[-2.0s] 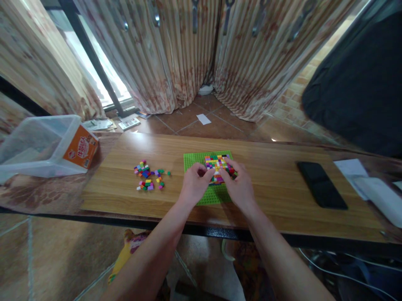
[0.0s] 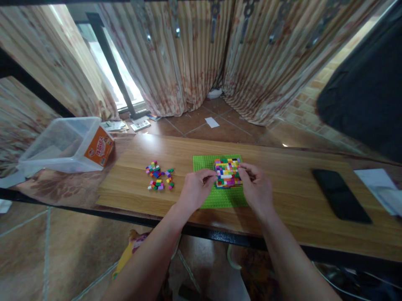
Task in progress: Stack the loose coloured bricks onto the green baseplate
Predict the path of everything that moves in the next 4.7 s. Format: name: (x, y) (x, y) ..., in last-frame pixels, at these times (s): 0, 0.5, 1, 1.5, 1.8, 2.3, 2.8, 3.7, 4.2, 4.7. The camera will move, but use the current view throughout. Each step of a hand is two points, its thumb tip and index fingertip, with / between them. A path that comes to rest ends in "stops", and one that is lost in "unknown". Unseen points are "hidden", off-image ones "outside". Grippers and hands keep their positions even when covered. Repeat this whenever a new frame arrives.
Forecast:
left hand: (215, 178)/(220, 179) (221, 176)/(218, 176) (224, 176)/(217, 175) (212, 166)/(215, 170) (215, 163)/(222, 168) (187, 162)/(191, 156) (145, 166)/(152, 156) unknown
right hand: (240, 168)/(237, 166) (239, 170)/(236, 165) (237, 170)/(235, 166) (239, 170)/(239, 165) (241, 170)/(239, 167) (245, 171)/(246, 164) (184, 186)/(183, 180) (156, 182)/(154, 171) (163, 176)/(164, 173) (163, 175)/(163, 172)

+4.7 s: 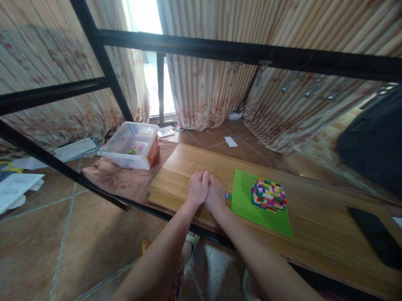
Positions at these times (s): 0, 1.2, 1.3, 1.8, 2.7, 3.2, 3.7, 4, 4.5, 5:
bunch of loose coloured bricks: hidden hidden hidden hidden hidden (202, 187) (202, 181) (199, 180) (195, 179) (202, 182)
left hand: (206, 173)/(212, 180) (205, 172)/(212, 176) (205, 172)/(212, 176) (202, 170)/(211, 174) (199, 168)/(208, 172) (188, 162)/(202, 164) (197, 167)/(205, 165) (195, 172)/(198, 168) (191, 170)/(196, 168) (198, 172)/(202, 171)
right hand: (204, 184)/(202, 181) (206, 182)/(204, 181) (207, 182)/(204, 182) (205, 184)/(203, 186) (205, 176)/(205, 183) (227, 156)/(221, 169) (215, 151)/(205, 167) (232, 151)/(224, 163) (220, 195)/(218, 185) (216, 182)/(214, 181)

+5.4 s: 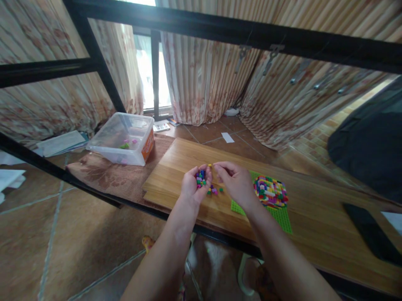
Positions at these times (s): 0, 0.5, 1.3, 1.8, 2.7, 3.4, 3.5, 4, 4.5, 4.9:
bunch of loose coloured bricks: (202, 179) (192, 178) (195, 177) (195, 178) (189, 175) (214, 174) (220, 175) (243, 181) (247, 183) (249, 184)
small purple brick: hidden hidden hidden hidden hidden (262, 214) (298, 243) (315, 241) (331, 239) (295, 198)
left hand: (198, 168)/(202, 166) (190, 166)/(192, 165) (193, 168)/(196, 167) (194, 169)/(196, 168) (187, 164)/(190, 163) (214, 166)/(220, 168) (220, 167)/(225, 169) (243, 172)/(252, 174) (246, 173)/(255, 175) (248, 175)/(254, 177)
right hand: (215, 169)/(210, 170) (205, 192)/(206, 187) (210, 191)/(209, 188) (210, 189)/(212, 189) (208, 187)/(206, 186) (265, 222)/(262, 212) (308, 250)/(296, 237) unknown

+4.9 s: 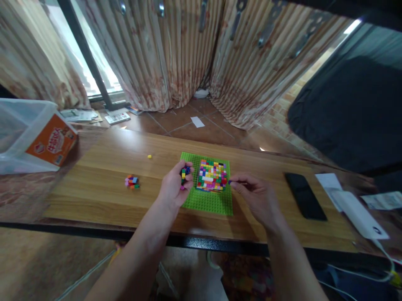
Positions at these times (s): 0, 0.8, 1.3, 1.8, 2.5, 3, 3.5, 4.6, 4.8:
bunch of loose coloured bricks: (185, 175) (186, 176) (189, 176) (192, 177) (192, 180) (191, 182) (192, 182) (191, 176) (191, 176)
small green brick: hidden hidden hidden hidden (191, 182) (199, 177) (204, 176) (210, 174) (210, 174)
left hand: (186, 164)/(189, 165) (187, 163)/(191, 166) (189, 164)/(193, 167) (192, 163)/(196, 168) (195, 165)/(200, 170) (197, 168)/(201, 171) (205, 169)/(202, 173) (210, 168)/(205, 177) (210, 169)/(204, 179)
right hand: (231, 182)/(230, 182) (225, 186)/(228, 183) (223, 186)/(227, 185) (221, 179)/(220, 178) (193, 186)/(188, 181) (199, 182)/(199, 179) (202, 180)/(199, 170) (211, 175)/(208, 177) (211, 175)/(209, 177)

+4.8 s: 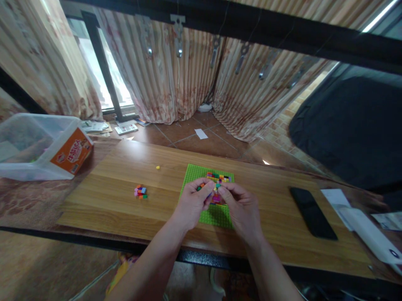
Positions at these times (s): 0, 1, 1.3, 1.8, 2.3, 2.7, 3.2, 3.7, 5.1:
small green brick: (218, 186) (225, 194) (227, 197) (227, 197) hidden hidden hidden hidden hidden
small green brick: hidden hidden hidden hidden hidden (220, 188) (225, 189) (226, 195) (224, 195)
left hand: (218, 182)/(212, 191) (208, 177)/(201, 184) (208, 177)/(201, 185) (209, 178)/(202, 187) (216, 181)/(210, 189) (222, 184)/(217, 192) (222, 185)/(216, 192) (209, 178)/(204, 186) (208, 178)/(204, 186)
right hand: (219, 188)/(216, 190) (227, 197)/(224, 197) (227, 197)/(229, 199) (227, 197)/(228, 198) (235, 187)/(233, 186) (221, 191)/(218, 190) (227, 190)/(224, 190) (228, 197)/(225, 199) (226, 195)/(223, 198)

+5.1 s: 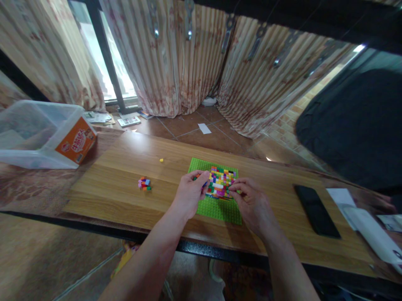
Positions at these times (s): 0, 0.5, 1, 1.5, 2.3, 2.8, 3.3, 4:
small yellow brick: hidden hidden hidden hidden (220, 182) (226, 189) stops
left hand: (213, 172)/(208, 180) (214, 173)/(209, 180) (212, 172)/(207, 179) (213, 173)/(207, 180) (224, 179)/(218, 187) (211, 170)/(210, 177) (211, 171)/(210, 177) (200, 169)/(206, 173)
right hand: (230, 190)/(227, 192) (227, 191)/(224, 192) (229, 191)/(227, 192) (229, 192)/(234, 188) (220, 186)/(217, 183) (228, 189)/(224, 188) (226, 189)/(225, 190) (225, 189)/(225, 190)

